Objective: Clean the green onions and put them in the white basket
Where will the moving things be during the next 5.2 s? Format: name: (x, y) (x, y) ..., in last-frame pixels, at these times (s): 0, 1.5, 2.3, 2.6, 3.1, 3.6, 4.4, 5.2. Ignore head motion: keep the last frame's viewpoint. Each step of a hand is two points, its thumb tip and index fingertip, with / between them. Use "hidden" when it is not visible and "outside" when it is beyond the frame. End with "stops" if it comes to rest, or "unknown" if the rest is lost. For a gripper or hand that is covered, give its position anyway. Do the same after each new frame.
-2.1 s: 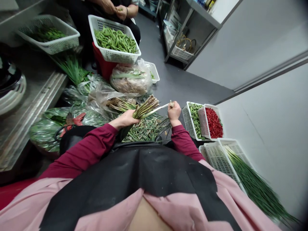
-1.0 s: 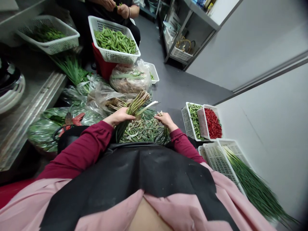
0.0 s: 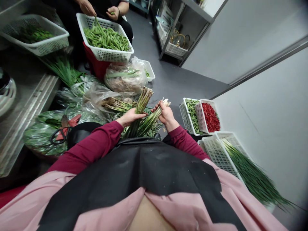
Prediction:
bunch of unpeeled green onions with brown roots: (139, 112) (137, 112) (135, 111) (129, 110) (127, 109) (136, 111) (143, 112) (137, 110)
bunch of peeled green onions with white ends: (155, 116) (153, 115) (152, 117) (166, 114) (156, 119) (163, 115) (156, 120) (151, 117)
left hand: (147, 117)/(147, 115) (142, 116)/(147, 111) (142, 112)/(142, 109) (137, 113)/(135, 112) (133, 111)/(134, 108) (142, 114)/(145, 109) (151, 118)/(148, 115) (145, 114)/(144, 112)
right hand: (160, 98)/(159, 104) (142, 109)/(144, 108) (147, 109)/(149, 110) (172, 98)/(174, 100) (145, 114)/(147, 111) (159, 103)/(157, 106) (153, 113)/(153, 114) (145, 112)/(146, 112)

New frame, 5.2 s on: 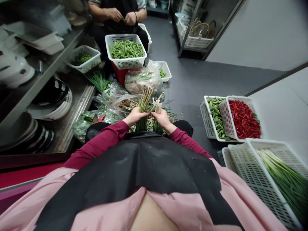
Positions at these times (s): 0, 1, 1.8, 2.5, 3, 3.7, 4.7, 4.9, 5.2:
bunch of unpeeled green onions with brown roots: (142, 110) (141, 109) (136, 113) (144, 112) (143, 111) (142, 110) (146, 111) (143, 111) (135, 111)
bunch of peeled green onions with white ends: (157, 117) (156, 119) (177, 115) (158, 115) (156, 118) (159, 120) (161, 120) (168, 117) (188, 112)
left hand: (150, 114)/(150, 112) (147, 115)/(147, 111) (140, 120)/(140, 118) (149, 118)/(149, 113) (147, 114)/(152, 107) (150, 113)/(153, 109) (152, 116)/(152, 111) (150, 117)/(148, 113) (141, 119)/(139, 115)
right hand: (150, 112)/(153, 112) (147, 113)/(150, 113) (185, 96)/(186, 98) (152, 107)/(155, 107) (147, 111)/(150, 109) (153, 111)/(154, 110) (152, 113)/(155, 113) (163, 107)/(165, 107) (190, 96)/(191, 96)

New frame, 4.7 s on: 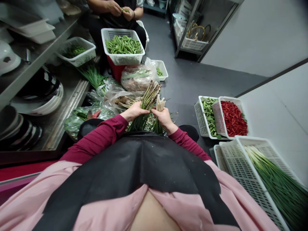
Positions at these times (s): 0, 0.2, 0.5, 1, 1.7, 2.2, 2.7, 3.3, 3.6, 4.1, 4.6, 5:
bunch of unpeeled green onions with brown roots: (144, 107) (142, 108) (133, 108) (140, 106) (144, 106) (130, 103) (144, 106) (132, 107) (126, 105) (143, 109) (144, 106) (139, 105)
bunch of peeled green onions with white ends: (159, 117) (166, 114) (185, 109) (159, 112) (159, 114) (164, 116) (159, 117) (175, 114) (166, 119) (161, 114) stops
left hand: (151, 112)/(151, 108) (148, 114)/(146, 110) (139, 115)/(136, 111) (147, 112)/(147, 107) (149, 112)/(151, 108) (142, 105)/(141, 104) (152, 112)/(151, 108) (137, 115)/(134, 112) (134, 109)/(131, 106) (148, 114)/(149, 111) (149, 113)/(151, 109) (148, 110)/(146, 109)
right hand: (150, 109)/(153, 109) (161, 104)/(163, 103) (188, 94)/(189, 94) (152, 103)/(153, 102) (149, 107)/(152, 107) (161, 107)/(161, 105) (154, 109)/(155, 109) (183, 98)/(184, 99) (159, 115)/(161, 114) (158, 101)/(159, 102) (149, 108)/(152, 109) (156, 106)/(158, 108)

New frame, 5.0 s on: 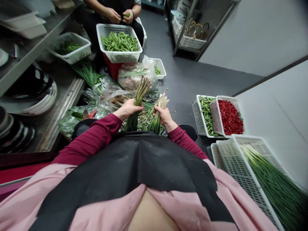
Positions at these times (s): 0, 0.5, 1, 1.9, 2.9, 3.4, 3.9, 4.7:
bunch of unpeeled green onions with brown roots: (136, 105) (141, 107) (132, 108) (138, 107) (140, 105) (127, 107) (120, 103) (134, 102)
bunch of peeled green onions with white ends: (157, 115) (156, 115) (170, 112) (158, 113) (167, 113) (188, 105) (178, 108) (159, 115)
left hand: (146, 109)/(143, 108) (149, 112)/(148, 109) (137, 115)/(136, 113) (144, 114)/(142, 111) (146, 112)/(144, 109) (135, 108)/(132, 105) (126, 104)/(126, 100) (141, 107)/(142, 105)
right hand: (153, 106)/(155, 107) (149, 109)/(151, 110) (173, 98)/(175, 100) (152, 103)/(154, 104) (166, 97)/(167, 101) (220, 89)/(215, 96) unknown

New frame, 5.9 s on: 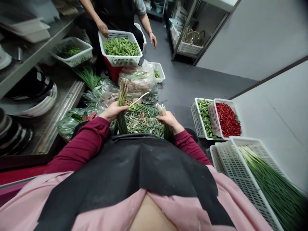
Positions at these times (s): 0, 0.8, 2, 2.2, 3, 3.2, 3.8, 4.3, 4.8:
bunch of unpeeled green onions with brown roots: (121, 107) (142, 111) (145, 110) (140, 109) (120, 106) (125, 108) (110, 101) (140, 110) (140, 107)
bunch of peeled green onions with white ends: (165, 121) (155, 117) (156, 118) (159, 118) (172, 116) (167, 118) (172, 121) (162, 116) (155, 116)
left hand: (130, 108)/(126, 108) (146, 116)/(150, 111) (152, 115)/(149, 112) (149, 115)/(145, 112) (129, 113)/(128, 110) (132, 116)/(132, 113) (121, 108)/(119, 106) (147, 116)/(146, 114) (144, 113)/(152, 105)
right hand: (157, 116)/(159, 114) (145, 111)/(148, 111) (150, 111)/(152, 113) (153, 111)/(155, 112) (167, 108)/(169, 107) (160, 110)/(162, 110) (164, 115)/(166, 115) (160, 105)/(160, 105) (148, 110)/(149, 108)

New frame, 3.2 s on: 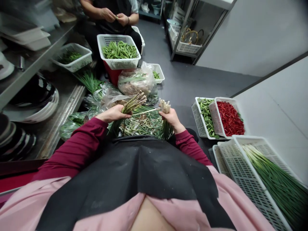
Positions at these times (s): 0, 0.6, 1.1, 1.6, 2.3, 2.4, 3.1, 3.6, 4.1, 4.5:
bunch of unpeeled green onions with brown roots: (124, 111) (108, 104) (139, 112) (139, 110) (134, 107) (139, 109) (141, 111) (130, 113) (129, 113) (124, 110)
bunch of peeled green onions with white ends: (166, 119) (171, 122) (161, 117) (154, 118) (156, 119) (155, 119) (157, 119) (170, 116) (163, 118) (163, 122)
left hand: (131, 118)/(131, 115) (119, 111)/(118, 108) (146, 118)/(145, 115) (142, 115)/(150, 107) (144, 110)/(144, 109) (147, 112)/(146, 111) (151, 116)/(147, 116) (138, 119)/(134, 117) (136, 121)/(133, 119) (133, 117)/(130, 115)
right hand: (159, 112)/(161, 111) (163, 116)/(166, 116) (159, 107)/(159, 106) (147, 112)/(148, 110) (150, 111)/(153, 112) (149, 112)/(151, 112) (151, 112)/(152, 112) (177, 100)/(178, 101) (157, 110)/(158, 110) (155, 117)/(157, 114)

